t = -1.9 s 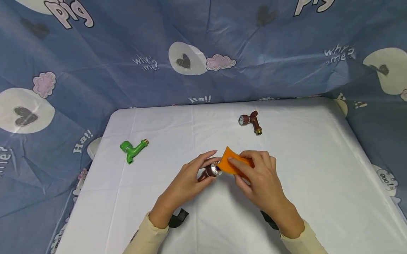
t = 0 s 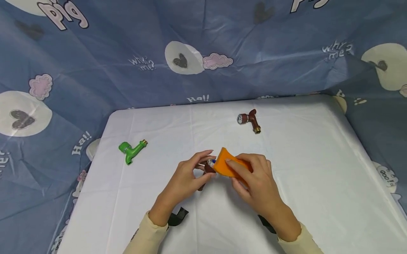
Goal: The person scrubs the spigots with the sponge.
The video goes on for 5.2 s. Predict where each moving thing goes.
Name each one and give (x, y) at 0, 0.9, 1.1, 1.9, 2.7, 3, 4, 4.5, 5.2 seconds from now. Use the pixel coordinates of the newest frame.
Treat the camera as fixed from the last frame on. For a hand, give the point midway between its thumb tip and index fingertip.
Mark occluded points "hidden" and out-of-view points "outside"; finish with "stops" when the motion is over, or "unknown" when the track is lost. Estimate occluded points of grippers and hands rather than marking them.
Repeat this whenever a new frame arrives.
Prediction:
orange sponge: (228, 164) (228, 166) (226, 170) (226, 169) (252, 174) (254, 176) (258, 175) (255, 174) (253, 176)
brown spigot: (208, 169) (209, 169) (208, 168) (208, 167) (221, 139) (228, 135) (232, 123) (224, 123) (224, 123)
left hand: (210, 165) (209, 164) (207, 163) (209, 161) (221, 136) (227, 129) (232, 115) (201, 123) (128, 148)
right hand: (226, 169) (225, 169) (222, 173) (223, 172) (247, 175) (249, 176) (251, 176) (250, 173) (248, 175)

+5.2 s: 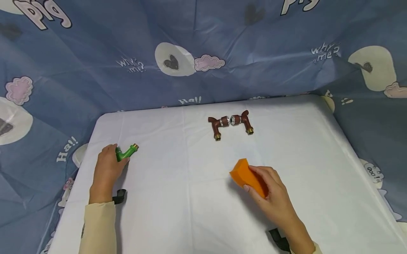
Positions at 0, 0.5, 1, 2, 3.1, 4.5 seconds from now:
orange sponge: (248, 178) (246, 178) (234, 173) (212, 171) (209, 173) (214, 176)
green spigot: (124, 154) (130, 150) (174, 154) (197, 164) (198, 166) (196, 167)
left hand: (118, 153) (126, 147) (170, 149) (198, 164) (202, 169) (195, 162)
right hand: (243, 178) (241, 178) (229, 176) (209, 176) (208, 177) (212, 181)

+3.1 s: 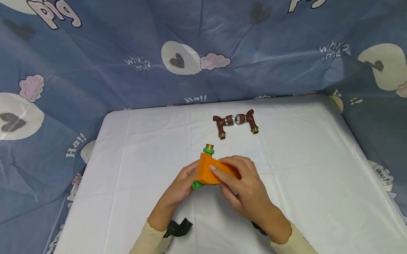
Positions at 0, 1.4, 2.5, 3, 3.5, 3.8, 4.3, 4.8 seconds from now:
orange sponge: (214, 171) (218, 174) (224, 171) (233, 171) (224, 170) (231, 169) (241, 170) (235, 174)
green spigot: (203, 164) (200, 165) (200, 167) (203, 167) (208, 163) (213, 170) (209, 167) (209, 168)
left hand: (206, 167) (199, 160) (201, 162) (205, 163) (210, 169) (210, 170) (204, 165) (203, 168)
right hand: (213, 175) (216, 179) (221, 176) (229, 174) (222, 171) (228, 171) (237, 171) (230, 172)

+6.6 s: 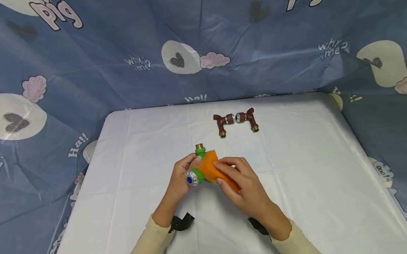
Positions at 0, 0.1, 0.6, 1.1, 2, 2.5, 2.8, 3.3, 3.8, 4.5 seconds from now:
orange sponge: (216, 169) (216, 172) (221, 178) (231, 174) (220, 176) (205, 176) (213, 176) (213, 176) (212, 171) (219, 172)
green spigot: (198, 169) (199, 170) (199, 165) (201, 164) (197, 157) (198, 156) (197, 158) stops
left hand: (200, 158) (200, 157) (198, 154) (197, 156) (191, 150) stops
right hand: (211, 172) (212, 174) (219, 183) (228, 177) (218, 180) (204, 181) (210, 180) (213, 179) (212, 175) (216, 176)

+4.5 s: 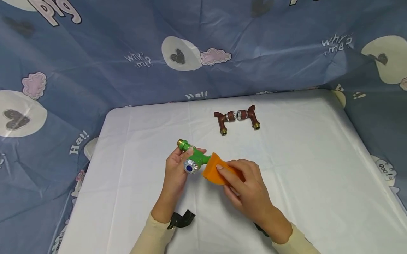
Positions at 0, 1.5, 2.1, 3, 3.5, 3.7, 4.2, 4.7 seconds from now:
green spigot: (195, 157) (195, 156) (194, 154) (197, 154) (198, 153) (200, 154) (202, 157) (204, 159)
left hand: (190, 147) (193, 152) (185, 149) (188, 150) (191, 151) (196, 154) stops

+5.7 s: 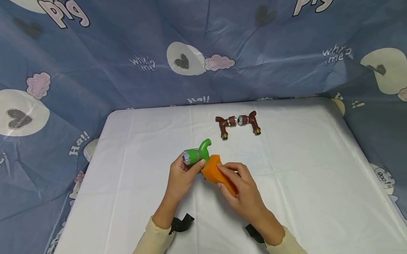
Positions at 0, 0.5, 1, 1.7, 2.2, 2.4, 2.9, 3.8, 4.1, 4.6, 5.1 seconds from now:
orange sponge: (218, 174) (225, 177) (214, 168) (220, 184) (227, 163) (224, 165) (218, 179) (233, 182) (237, 182) (241, 181) (247, 178)
green spigot: (199, 154) (194, 153) (198, 154) (194, 148) (205, 152) (206, 153) (199, 144) (202, 128) (204, 127) stops
left hand: (199, 157) (194, 153) (195, 156) (192, 147) (202, 153) (204, 153) (196, 144) (195, 127) stops
right hand: (214, 175) (220, 178) (210, 169) (214, 184) (221, 163) (219, 163) (212, 177) (226, 180) (230, 180) (234, 179) (242, 175)

